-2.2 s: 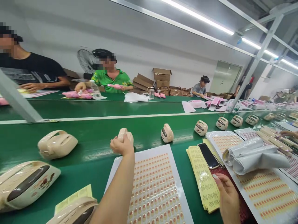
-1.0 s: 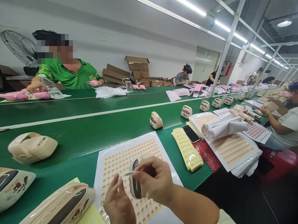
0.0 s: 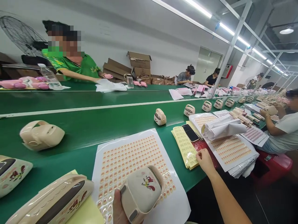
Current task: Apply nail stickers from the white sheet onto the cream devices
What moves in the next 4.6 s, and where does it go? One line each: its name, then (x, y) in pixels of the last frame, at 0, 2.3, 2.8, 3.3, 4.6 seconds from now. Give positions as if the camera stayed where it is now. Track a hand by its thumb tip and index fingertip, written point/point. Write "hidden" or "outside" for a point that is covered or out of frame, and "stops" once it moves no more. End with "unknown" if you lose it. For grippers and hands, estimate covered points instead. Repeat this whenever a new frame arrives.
cream device with handle and cartoon print: (142, 193) outside outside outside outside
left hand: (121, 187)/(135, 176) outside outside outside/(93, 220) outside/(108, 219)
right hand: (197, 155)/(199, 156) (179, 193)/(170, 186) (177, 194)/(173, 194) (161, 204)/(158, 209) (132, 221)/outside

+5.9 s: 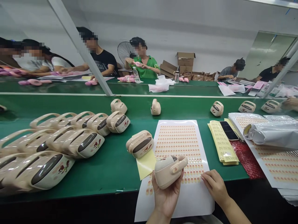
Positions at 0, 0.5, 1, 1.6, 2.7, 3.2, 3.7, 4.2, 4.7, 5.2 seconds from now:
cream device with handle and cartoon print: (169, 171) (170, 172) (170, 171) (164, 169) hidden (176, 185) (177, 183) (175, 180) (177, 178) (174, 172)
left hand: (156, 172)/(168, 160) (160, 173)/(170, 162) (158, 171)/(168, 161) (154, 170)/(158, 161) unknown
right hand: (203, 177)/(200, 178) (182, 189)/(175, 188) (183, 189)/(176, 185) (181, 187)/(173, 185) (199, 159)/(201, 158) (183, 176)/(183, 166) (183, 176)/(183, 168) (182, 180)/(180, 161) (184, 162)/(177, 155) (182, 168)/(180, 166)

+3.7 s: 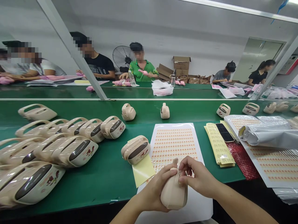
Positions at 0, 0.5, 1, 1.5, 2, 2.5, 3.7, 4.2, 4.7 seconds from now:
cream device with handle and cartoon print: (174, 189) (172, 185) (173, 181) (171, 175) (173, 178) (173, 181) (187, 131) (197, 110) (204, 112)
cream device with handle and cartoon print: (165, 111) (165, 111) (165, 111) (165, 111) (165, 111) (165, 111) (165, 111) (165, 111) (173, 98)
left hand: (170, 210)/(176, 172) (170, 206)/(174, 169) (174, 204)/(174, 168) (174, 188)/(173, 166) (172, 191)/(172, 165) (172, 200)/(171, 167) (175, 183)/(178, 168) (181, 177)/(181, 159) (182, 196)/(185, 174)
right hand: (180, 181)/(180, 173) (179, 185)/(176, 166) (181, 167)/(173, 160) (180, 172)/(177, 171) (179, 171)/(184, 169) (178, 174)/(178, 173) (191, 124)/(191, 123) (196, 106)/(198, 105) (183, 111)/(184, 112)

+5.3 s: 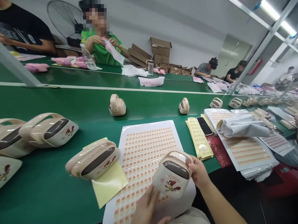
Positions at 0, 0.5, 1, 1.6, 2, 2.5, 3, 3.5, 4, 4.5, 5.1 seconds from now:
cream device with handle and cartoon print: (171, 175) (162, 173) (154, 172) (158, 169) (159, 166) (140, 168) (141, 172) (152, 176) (154, 178) (146, 176) (146, 178)
right hand: (187, 164)/(189, 167) (205, 149)/(206, 149) (206, 147)/(207, 150) (166, 164)/(169, 167) (169, 167)/(170, 170) (199, 150)/(201, 150) (181, 187)/(180, 191) (164, 169)/(166, 174) (170, 173)/(173, 172) (181, 189)/(179, 192) (176, 167)/(175, 160)

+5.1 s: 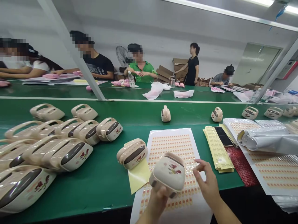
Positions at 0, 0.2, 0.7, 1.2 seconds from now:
cream device with handle and cartoon print: (168, 174) (176, 187) stops
left hand: (164, 187)/(160, 163) (177, 207)/(170, 171) (179, 209)/(177, 173) (178, 206)/(176, 172)
right hand: (193, 171)/(192, 164) (187, 170)/(189, 175) (181, 174)/(183, 181) (184, 182)/(180, 180)

